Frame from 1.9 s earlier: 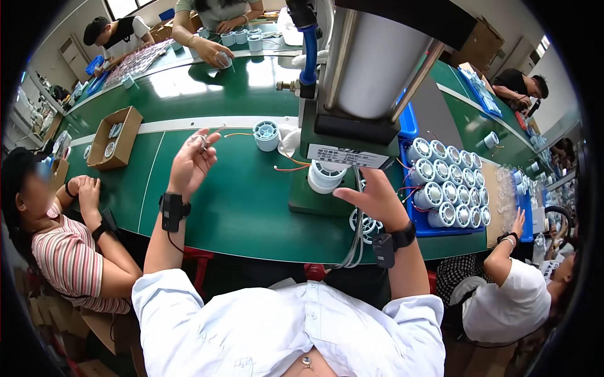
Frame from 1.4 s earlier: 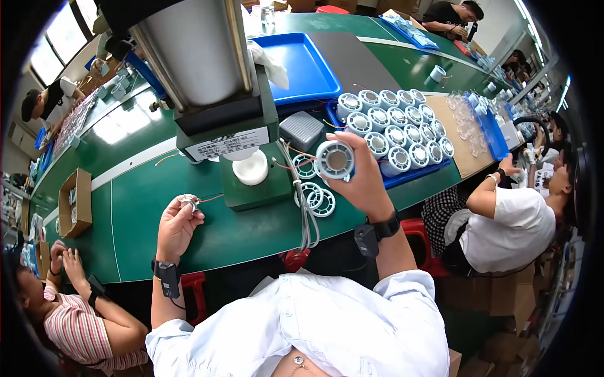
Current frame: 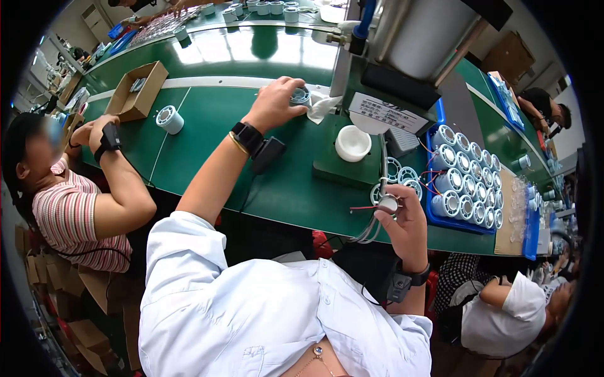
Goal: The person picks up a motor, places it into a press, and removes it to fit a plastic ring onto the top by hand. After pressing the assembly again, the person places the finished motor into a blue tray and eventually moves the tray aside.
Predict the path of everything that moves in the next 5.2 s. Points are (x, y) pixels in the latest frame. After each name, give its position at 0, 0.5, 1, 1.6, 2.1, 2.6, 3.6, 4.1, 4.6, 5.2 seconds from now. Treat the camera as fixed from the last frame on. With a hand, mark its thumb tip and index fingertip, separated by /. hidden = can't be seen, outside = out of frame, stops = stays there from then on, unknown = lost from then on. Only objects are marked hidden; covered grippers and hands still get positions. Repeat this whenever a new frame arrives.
small metal motor with wires: (388, 204) (394, 216) (374, 214) (349, 200) (344, 204) (343, 200) (341, 201) (341, 200) (337, 201) (336, 201)
light blue motor housing: (299, 98) (323, 197) (329, 199) (338, 201) stops
left hand: (301, 104)/(298, 82) (314, 213)/(332, 186) (359, 221)/(372, 208) (326, 195)/(331, 189) (317, 206)/(321, 203) (316, 203)/(319, 200) (311, 202)/(317, 202) (314, 201)/(315, 200) (313, 205)/(315, 184) (326, 222)/(331, 187)
right hand: (377, 213)/(386, 187) (380, 229)/(395, 201) (356, 230)/(384, 196) (345, 214)/(348, 190) (345, 216)/(343, 193) (345, 210)/(341, 191) (347, 213)/(346, 198) (362, 211)/(348, 199) (369, 216)/(367, 194) (404, 205)/(403, 178)

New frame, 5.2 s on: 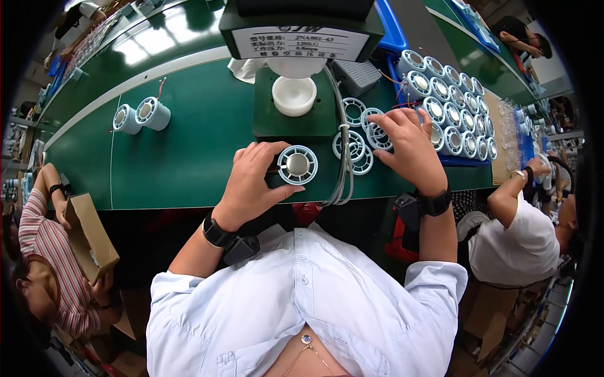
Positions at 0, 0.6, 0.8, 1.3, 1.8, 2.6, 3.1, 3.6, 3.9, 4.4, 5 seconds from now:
small metal motor with wires: (297, 165) (303, 165) (305, 165) (306, 166) (306, 168) (300, 81) hidden hidden hidden hidden hidden
light blue motor housing: (297, 165) (300, 165) (302, 166) (302, 167) (304, 168) (296, 89) stops
light blue plastic ring: (379, 135) (378, 127) (370, 125) (300, 166) (303, 167) (296, 81) stops
blue tray of motors: (445, 110) (445, 110) (445, 110) (445, 110) (445, 110) (445, 110) (445, 110) (445, 110) (445, 110) (448, 117) (476, 84)
left hand: (294, 190)/(287, 149) (300, 187)/(294, 150) (301, 187)/(295, 150) (296, 188)/(294, 147) (304, 192)/(296, 150) (300, 109)/(286, 68) (269, 104)/(259, 70) (237, 104)/(234, 92) (231, 117)/(230, 101) (222, 157)/(219, 135) (220, 174)/(217, 150)
right hand: (381, 150)/(372, 120) (385, 142)/(377, 102) (365, 146)/(366, 97) (302, 192)/(297, 142) (297, 193)/(304, 144) (376, 136)/(393, 103) (353, 98)/(351, 77) (406, 155)/(405, 137) (453, 176)/(450, 166) (447, 153)/(445, 147) (475, 113)/(474, 106)

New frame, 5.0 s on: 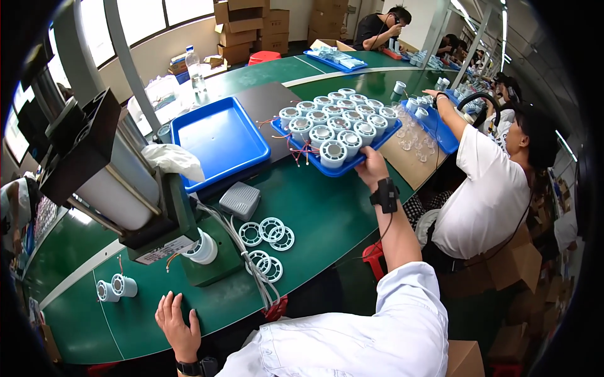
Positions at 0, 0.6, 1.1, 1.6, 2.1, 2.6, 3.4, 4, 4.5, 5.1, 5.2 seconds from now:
light blue motor housing: (198, 247) (198, 247) (198, 247) (198, 247) (198, 247) (198, 247) (216, 220) (349, 142) (360, 146) (306, 174) (306, 174)
light blue plastic ring: (193, 244) (193, 244) (193, 244) (193, 244) (193, 244) (193, 244) (213, 217) (350, 137) (363, 141) (308, 169) (308, 169)
blue tray of motors: (338, 129) (306, 107) (293, 109) stops
blue plastic tray: (219, 141) (219, 141) (219, 141) (234, 119) (319, 175) (310, 192) stops
light blue motor assembly: (124, 286) (124, 286) (124, 286) (124, 286) (124, 286) (122, 287) (180, 292) (187, 305) (174, 291) (201, 239) (199, 240)
left hand: (190, 315)/(179, 299) (190, 318)/(178, 302) (190, 318)/(178, 302) (189, 309)/(177, 292) (188, 268)/(167, 243) (127, 301)/(113, 274) (200, 302)/(168, 269) (199, 321)/(180, 288) (190, 302)/(164, 279) (213, 253)/(195, 229) (211, 254)/(194, 229)
right hand: (360, 146)/(355, 142) (318, 119)/(318, 123) (273, 141)/(278, 142) (268, 119)/(268, 122) (386, 211)/(379, 201) (356, 230)/(360, 238) (222, 222)/(219, 189) (350, 150)/(356, 129) (363, 148)/(380, 124) (285, 243)/(277, 227) (285, 239)/(276, 223)

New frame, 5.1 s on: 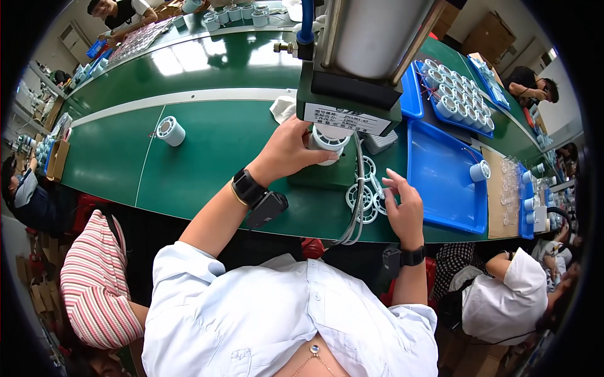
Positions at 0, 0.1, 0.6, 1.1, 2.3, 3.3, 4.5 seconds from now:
light blue motor assembly: (328, 141) (326, 142) (327, 144) (327, 144) (456, 154) (459, 157) hidden
light blue motor assembly: (171, 131) (171, 131) (171, 131) (185, 138) (264, 165) (326, 141) (447, 154)
left hand: (331, 161)/(326, 129) (330, 160)/(325, 128) (247, 125)/(238, 101) (192, 143)/(186, 116) (269, 186)/(267, 151) (324, 157)/(317, 126) (256, 143)/(256, 136)
right hand: (385, 195)/(389, 178) (389, 192)/(392, 175) (400, 193)/(409, 174) (377, 152)/(374, 136) (446, 155)/(459, 138) (387, 153)/(388, 135) (436, 159)/(451, 140)

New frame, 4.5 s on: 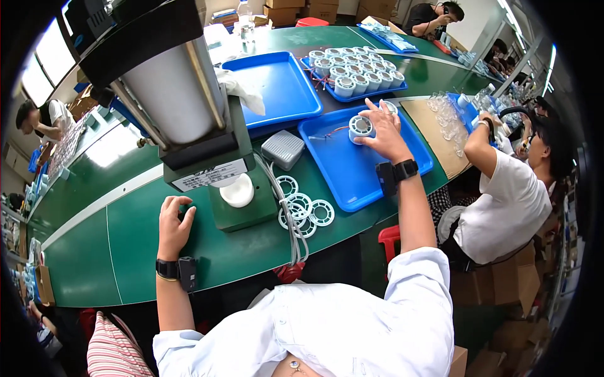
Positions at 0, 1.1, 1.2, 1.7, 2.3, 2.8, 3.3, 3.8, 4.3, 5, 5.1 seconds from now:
light blue motor assembly: (361, 129) (384, 115) (385, 116) (360, 123) hidden hidden hidden hidden hidden hidden hidden
left hand: (190, 209)/(187, 202) (203, 202)/(200, 197) (207, 199)/(204, 195) (205, 198)/(203, 194) (204, 186)/(202, 184) (208, 176)/(204, 172) (206, 175)/(203, 172) (205, 177)/(203, 173) (210, 184)/(208, 179) (216, 193)/(213, 189) (215, 193)/(212, 188)
right hand: (357, 139)/(362, 113) (391, 121)/(389, 100) (387, 119)/(387, 100) (360, 126)/(362, 100) (331, 183)/(333, 164) (316, 167)/(314, 154) (319, 162)/(316, 154) (321, 160)/(319, 152) (326, 171)/(324, 161) (326, 182)/(322, 173) (325, 181)/(322, 173)

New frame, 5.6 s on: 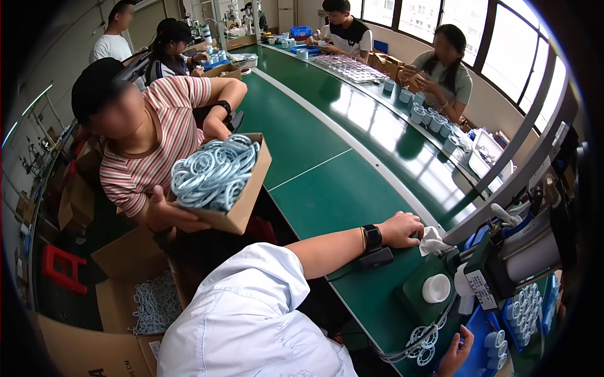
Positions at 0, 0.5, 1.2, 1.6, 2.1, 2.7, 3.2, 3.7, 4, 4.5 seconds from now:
right hand: (457, 334)/(462, 328) (467, 332)/(472, 324) (471, 329)/(475, 322) (470, 331)/(473, 326) (470, 332)/(473, 326) (470, 331)/(473, 326) (470, 328)/(473, 323) (469, 329)/(471, 325) (470, 334)/(473, 327) (467, 334)/(478, 322)

